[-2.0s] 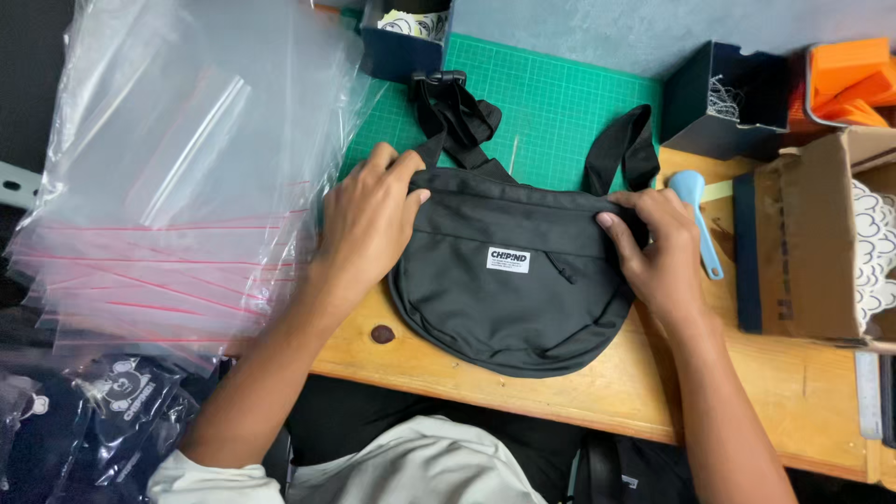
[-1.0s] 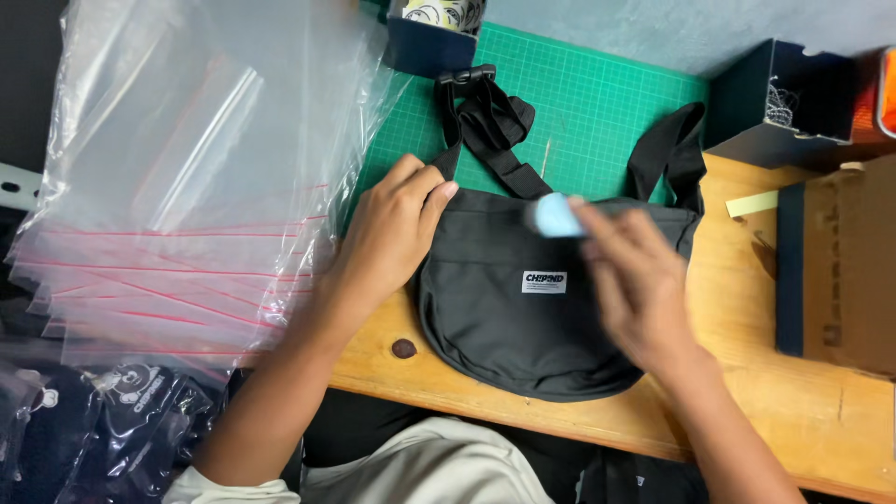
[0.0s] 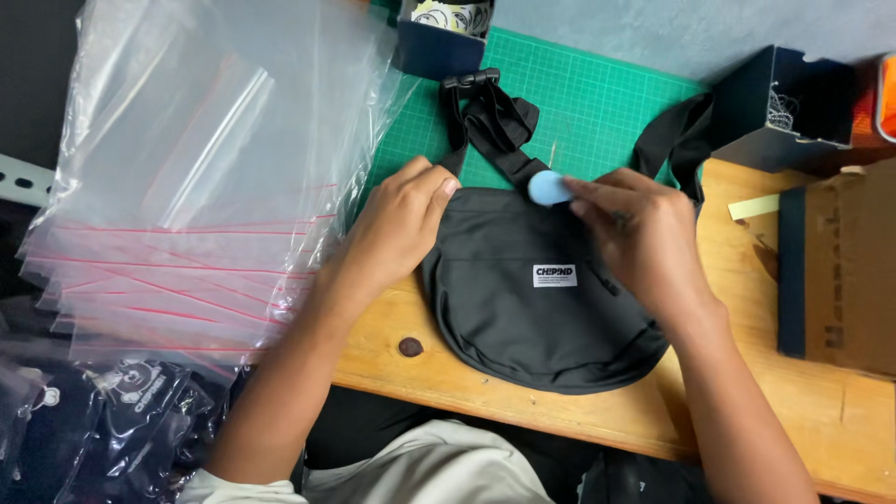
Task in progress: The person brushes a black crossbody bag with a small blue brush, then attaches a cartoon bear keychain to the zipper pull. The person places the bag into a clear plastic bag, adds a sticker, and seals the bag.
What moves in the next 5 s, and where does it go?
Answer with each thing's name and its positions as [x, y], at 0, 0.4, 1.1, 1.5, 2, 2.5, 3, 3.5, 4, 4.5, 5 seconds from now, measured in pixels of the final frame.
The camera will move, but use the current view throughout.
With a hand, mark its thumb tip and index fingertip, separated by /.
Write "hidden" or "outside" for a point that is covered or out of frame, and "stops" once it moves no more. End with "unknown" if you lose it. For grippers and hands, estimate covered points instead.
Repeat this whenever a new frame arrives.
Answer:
small blue brush: [567, 192] [520, 218] [506, 255] [699, 230] [643, 277] [563, 368] [670, 254] [655, 251] [719, 189] [512, 220] [735, 185]
left hand: [451, 182]/[444, 203] [442, 186]/[461, 184] [468, 221]/[468, 184] [468, 235]/[470, 191] [463, 231]/[475, 181] [457, 231]/[468, 189] [457, 233]/[472, 187] [456, 233]/[469, 187] [465, 228]/[465, 189] [464, 238]/[481, 174] [457, 235]/[470, 171]
right hand: [563, 208]/[554, 193] [516, 232]/[503, 216] [516, 268]/[501, 253] [699, 242]/[698, 219] [651, 284]/[641, 267] [578, 370]/[558, 361] [673, 275]/[667, 256] [657, 274]/[653, 254] [712, 207]/[714, 175] [521, 228]/[513, 202] [740, 200]/[735, 173]

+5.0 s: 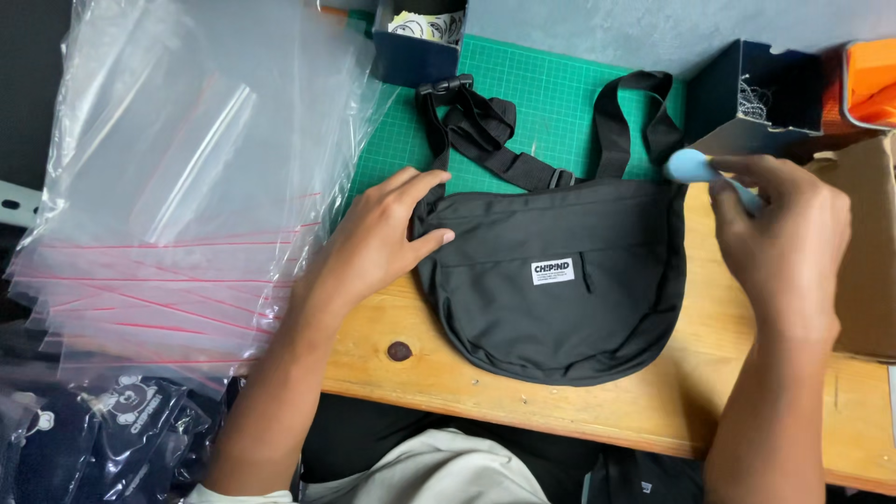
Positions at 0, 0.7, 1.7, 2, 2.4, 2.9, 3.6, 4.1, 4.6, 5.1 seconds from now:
black crossbody bag: [552, 280] [552, 280] [703, 276] [550, 258] [538, 275] [539, 266] [539, 266] [537, 267] [536, 284] [536, 292]
small blue brush: [710, 175] [537, 149] [711, 207] [770, 228] [680, 242] [599, 284] [495, 383] [475, 323] [478, 254] [485, 298]
left hand: [439, 236]/[449, 173] [446, 233]/[456, 179] [437, 176]/[458, 150] [446, 200]/[416, 128] [415, 178]/[401, 121] [468, 277]/[471, 196] [418, 225]/[468, 196] [419, 237]/[464, 199] [421, 217]/[412, 188] [407, 216]/[425, 179]
right hand: [716, 189]/[710, 164] [567, 164]/[551, 131] outside [710, 241]/[721, 235] [678, 256]/[692, 211] [626, 298]/[599, 281] [504, 334]/[481, 336] [500, 315]/[471, 311] [494, 265]/[471, 252] [499, 298]/[479, 309]

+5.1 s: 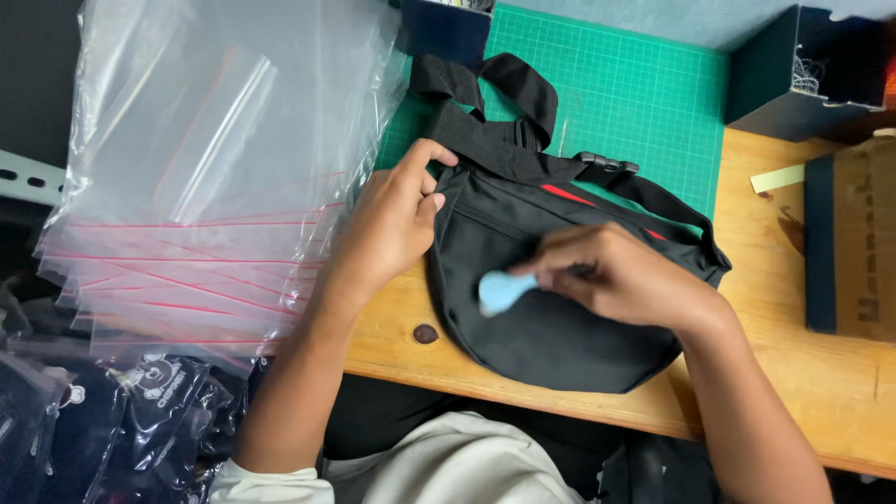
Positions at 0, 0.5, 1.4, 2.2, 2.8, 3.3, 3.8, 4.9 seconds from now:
small blue brush: [518, 286] [569, 189] [493, 175] [578, 190] [723, 207] [636, 284] [638, 307] [645, 286]
left hand: [434, 200]/[453, 161] [434, 202]/[457, 162] [438, 216]/[457, 150] [431, 212]/[444, 149] [423, 203]/[424, 147] [496, 250]/[492, 200] [496, 249]/[492, 200] [500, 247]/[498, 207]
right hand: [532, 286]/[512, 297] [585, 202]/[564, 184] [514, 187]/[504, 173] [609, 196]/[592, 188] [737, 221]/[716, 215] [675, 300]/[648, 292] [647, 320]/[628, 319] [630, 304]/[634, 308]

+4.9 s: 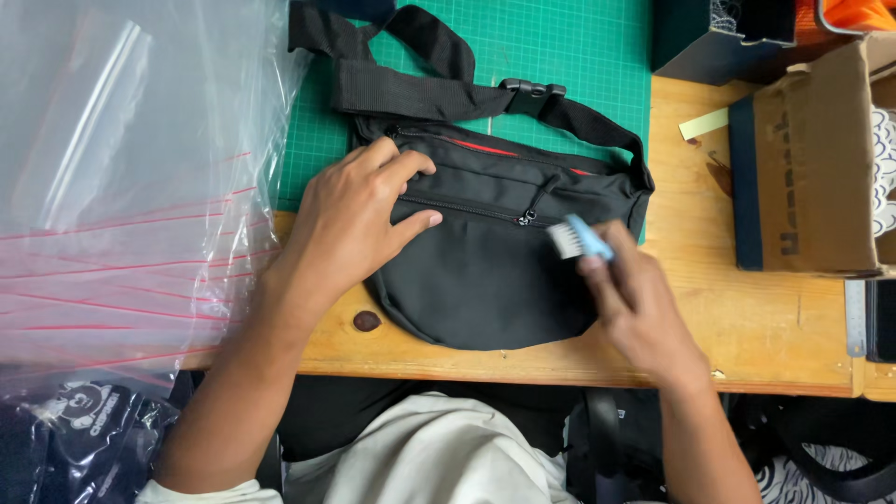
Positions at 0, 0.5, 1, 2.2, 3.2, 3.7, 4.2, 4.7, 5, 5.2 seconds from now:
small blue brush: [589, 242] [636, 254] [674, 254] [655, 153] [576, 309] [597, 302] [612, 237] [441, 302] [417, 280] [421, 261]
left hand: [438, 218]/[431, 174] [440, 214]/[430, 173] [437, 208]/[423, 171] [435, 210]/[425, 167] [440, 213]/[418, 172] [438, 213]/[416, 175] [399, 169]/[380, 157] [348, 173]/[353, 145] stops
right hand: [577, 263]/[580, 266] [616, 281]/[649, 223] [623, 273]/[655, 207] [677, 178]/[660, 160] [612, 306]/[586, 303] [666, 291]/[649, 302] [643, 254]/[616, 240] [452, 250]/[438, 261] [444, 249]/[434, 257] [451, 272]/[444, 284]

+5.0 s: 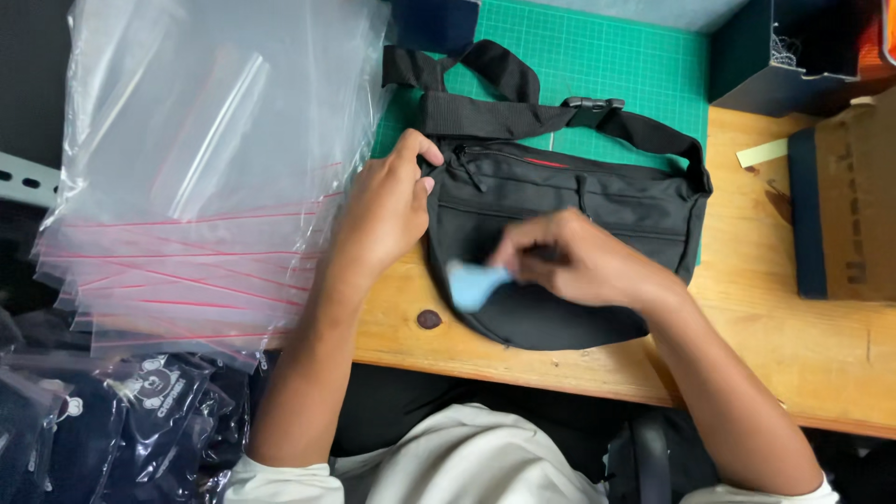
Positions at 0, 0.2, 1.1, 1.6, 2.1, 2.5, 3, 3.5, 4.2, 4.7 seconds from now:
black crossbody bag: [560, 246] [560, 249] [558, 250] [558, 245] [561, 247] [565, 251] [563, 251] [562, 254] [565, 262] [566, 268]
small blue brush: [487, 280] [481, 259] [630, 225] [555, 159] [559, 103] [542, 149] [537, 114] [597, 80] [582, 83] [570, 92]
left hand: [424, 184]/[435, 164] [427, 184]/[436, 165] [440, 179]/[434, 164] [439, 186]/[441, 130] [440, 187]/[443, 128] [467, 133]/[458, 116] [456, 151]/[463, 129] [455, 153]/[462, 135] [465, 162]/[467, 131] [464, 178]/[470, 147]
right hand: [513, 253]/[504, 260] [519, 274]/[513, 284] [628, 228]/[617, 204] [560, 172]/[539, 160] [563, 138]/[545, 112] [555, 160]/[538, 145] [550, 143]/[533, 120] [611, 120]/[597, 94] [594, 114]/[582, 79] [585, 121]/[571, 91]

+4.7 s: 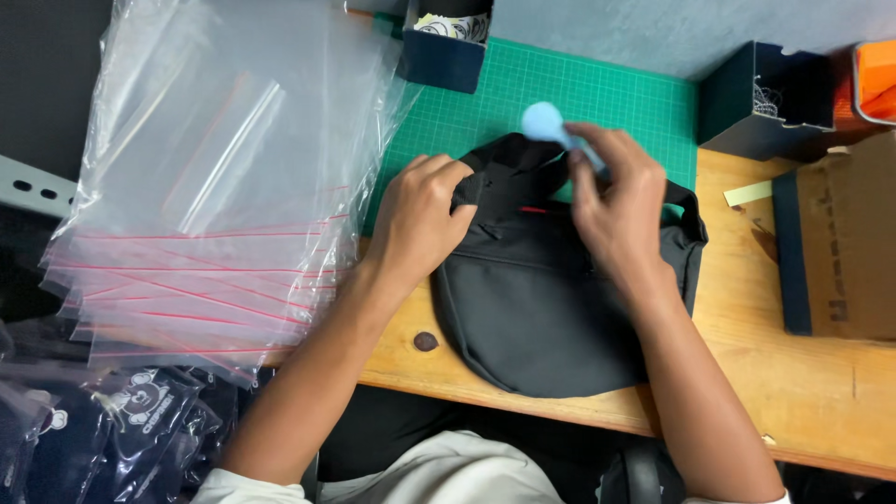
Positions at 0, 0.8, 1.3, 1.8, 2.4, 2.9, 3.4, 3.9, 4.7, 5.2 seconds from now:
black crossbody bag: [560, 294] [564, 293] [567, 288] [557, 270] [547, 279] [549, 293] [549, 292] [561, 297] [569, 302] [568, 307]
small blue brush: [561, 134] [707, 152] [705, 154] [752, 167] [752, 167] [726, 159] [708, 153] [695, 149] [613, 119] [591, 119]
left hand: [464, 205]/[471, 176] [456, 150]/[429, 115] [474, 192]/[473, 172] [457, 178]/[471, 132] [452, 197]/[436, 164] [444, 198]/[462, 159] [444, 201]/[457, 135] [463, 198]/[482, 149] [483, 206]/[494, 149] [489, 183]/[484, 150]
right hand: [579, 156]/[566, 128] [721, 177]/[712, 162] [707, 172]/[700, 153] [597, 179]/[584, 159] [614, 163]/[636, 129] [681, 135]/[690, 126] [678, 135]/[688, 126] [711, 172]/[704, 157] [602, 170]/[582, 157] [557, 177]/[545, 180]

